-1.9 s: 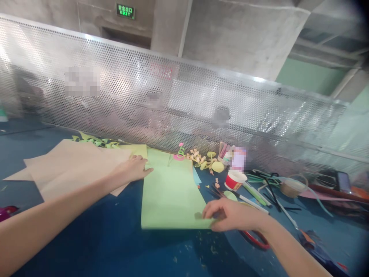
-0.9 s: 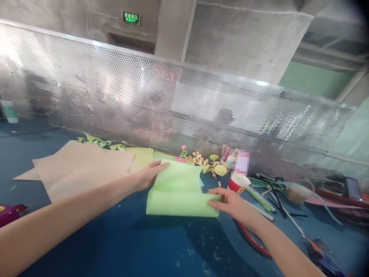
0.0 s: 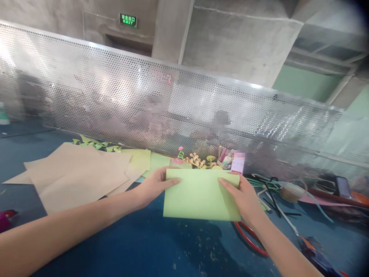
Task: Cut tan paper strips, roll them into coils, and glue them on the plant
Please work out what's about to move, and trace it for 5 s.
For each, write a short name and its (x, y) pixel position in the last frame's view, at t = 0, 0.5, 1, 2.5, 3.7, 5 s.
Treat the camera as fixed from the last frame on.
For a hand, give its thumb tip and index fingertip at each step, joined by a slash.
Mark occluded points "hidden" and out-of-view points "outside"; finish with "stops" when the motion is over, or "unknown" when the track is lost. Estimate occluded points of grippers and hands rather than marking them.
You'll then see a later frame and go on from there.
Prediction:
light green paper sheet: (201, 195) (198, 191) (196, 192) (188, 222) (187, 195) (187, 195)
left hand: (181, 178)/(183, 170) (178, 175)/(181, 170) (175, 172)/(177, 169) (171, 164)/(174, 186) (178, 174)/(180, 183) (178, 173)/(180, 183)
right hand: (221, 179)/(225, 174) (227, 175)/(222, 173) (224, 177)/(222, 177) (214, 185)/(225, 193) (228, 173)/(217, 171) (221, 179)/(216, 175)

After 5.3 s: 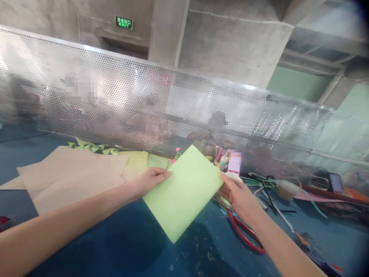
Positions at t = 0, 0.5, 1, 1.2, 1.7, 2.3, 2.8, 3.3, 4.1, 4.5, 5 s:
light green paper sheet: (182, 192) (184, 193) (184, 192) (183, 192) (184, 191) (183, 188) (184, 187) (183, 185) (182, 184) (181, 182) (177, 185)
left hand: (173, 174)/(175, 183) (172, 175)/(174, 184) (172, 175)/(175, 183) (171, 175)/(175, 181) (171, 174)/(176, 180) (169, 173)/(174, 179) (169, 173)/(174, 179) (168, 173)/(173, 176) (167, 173)/(172, 178) (166, 173)/(170, 176) (165, 176)/(168, 179)
right hand: (221, 175)/(214, 172) (215, 177)/(209, 177) (213, 178)/(206, 180) (209, 180)/(203, 185) (208, 183)/(201, 188) (203, 188)/(198, 195) (203, 189)/(197, 197) (200, 193)/(195, 203) (194, 201)/(191, 215) (192, 204)/(189, 220) (190, 208)/(190, 224)

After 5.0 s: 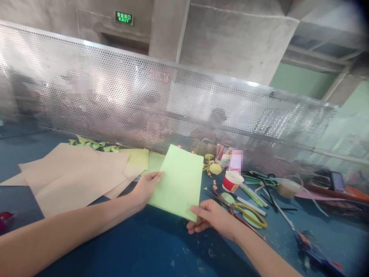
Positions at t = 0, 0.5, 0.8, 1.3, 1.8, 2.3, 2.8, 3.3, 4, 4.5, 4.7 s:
light green paper sheet: (179, 182) (176, 181) (176, 181) (178, 181) (185, 185) (190, 198) (190, 209) (190, 213) (193, 230) (181, 251) (180, 249)
left hand: (166, 173)/(169, 176) (164, 175)/(166, 177) (164, 175)/(167, 177) (166, 176)/(169, 178) (170, 178)/(174, 182) (175, 183)/(181, 189) (177, 188)/(182, 195) (177, 189)/(181, 197) (164, 172)/(178, 191) (184, 208)/(185, 211) (185, 207)/(184, 211)
right hand: (191, 205)/(191, 221) (190, 208)/(189, 222) (191, 214)/(190, 228) (197, 195)/(190, 204) (205, 187)/(198, 190) (216, 178)/(210, 180) (218, 180)/(214, 179) (216, 182)/(214, 184) (200, 196)/(199, 204) (186, 219)/(193, 230) (186, 218)/(191, 230)

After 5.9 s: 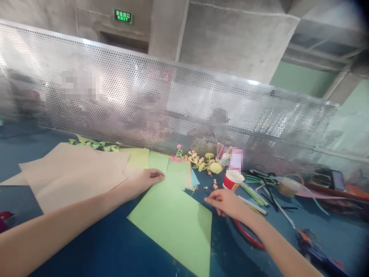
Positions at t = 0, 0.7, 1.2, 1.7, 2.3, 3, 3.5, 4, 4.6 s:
light green paper sheet: (174, 226) (171, 216) stops
paper plant sprig with tan buds: (195, 158) (190, 152) (192, 150) (200, 158) (202, 158) (196, 160) (199, 163) (201, 162) (207, 162)
right hand: (205, 197)/(209, 204) (190, 157)/(191, 154) (195, 155)/(196, 154) (200, 162)/(200, 161) (200, 166)/(201, 165) (201, 170)/(202, 170) (206, 170)/(207, 168) (206, 167)/(207, 165) (208, 162)/(206, 161)

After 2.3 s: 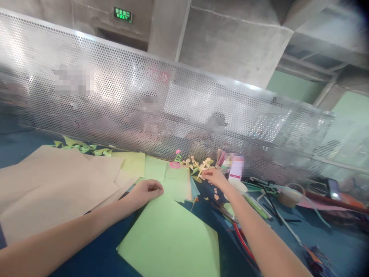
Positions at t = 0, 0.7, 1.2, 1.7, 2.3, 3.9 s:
paper plant sprig with tan buds: (204, 167) (198, 171) (202, 173) (203, 172) (211, 173) (205, 165)
right hand: (202, 175)/(202, 174) (204, 181)/(204, 180) (208, 180)/(209, 178) (209, 177)/(209, 174) (212, 173)/(209, 171) (202, 166)/(200, 166)

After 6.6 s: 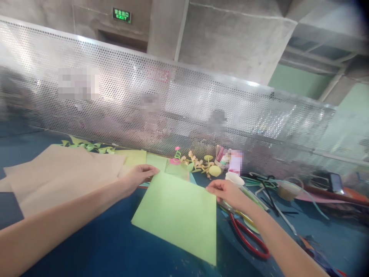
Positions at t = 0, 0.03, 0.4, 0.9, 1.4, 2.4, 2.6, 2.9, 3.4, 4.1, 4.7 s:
light green paper sheet: (180, 214) (180, 214) (181, 209) (176, 200) (169, 202) (190, 190) (184, 193) (182, 193) (174, 193) (174, 194) (176, 184)
red and yellow scissors: (242, 226) (242, 226) (242, 226) (242, 226) (242, 226) (242, 226) (242, 226) (242, 226) (242, 226) (265, 237) hidden
left hand: (159, 170)/(158, 174) (159, 170)/(158, 174) (159, 168)/(164, 176) (160, 173)/(162, 178) (160, 169)/(161, 177) (146, 158)/(165, 172) (156, 163)/(168, 175) (160, 181)/(162, 178) (152, 180)/(152, 179) (152, 180)/(152, 178) (156, 169)/(156, 166)
right hand: (206, 188)/(207, 194) (206, 188)/(207, 194) (207, 185)/(208, 191) (199, 195)/(198, 175) (184, 223)/(177, 189) (208, 181)/(200, 186) (208, 181)/(199, 187) (212, 183)/(204, 193) (239, 216)/(246, 215) (250, 228)/(251, 223) (249, 197)/(225, 212)

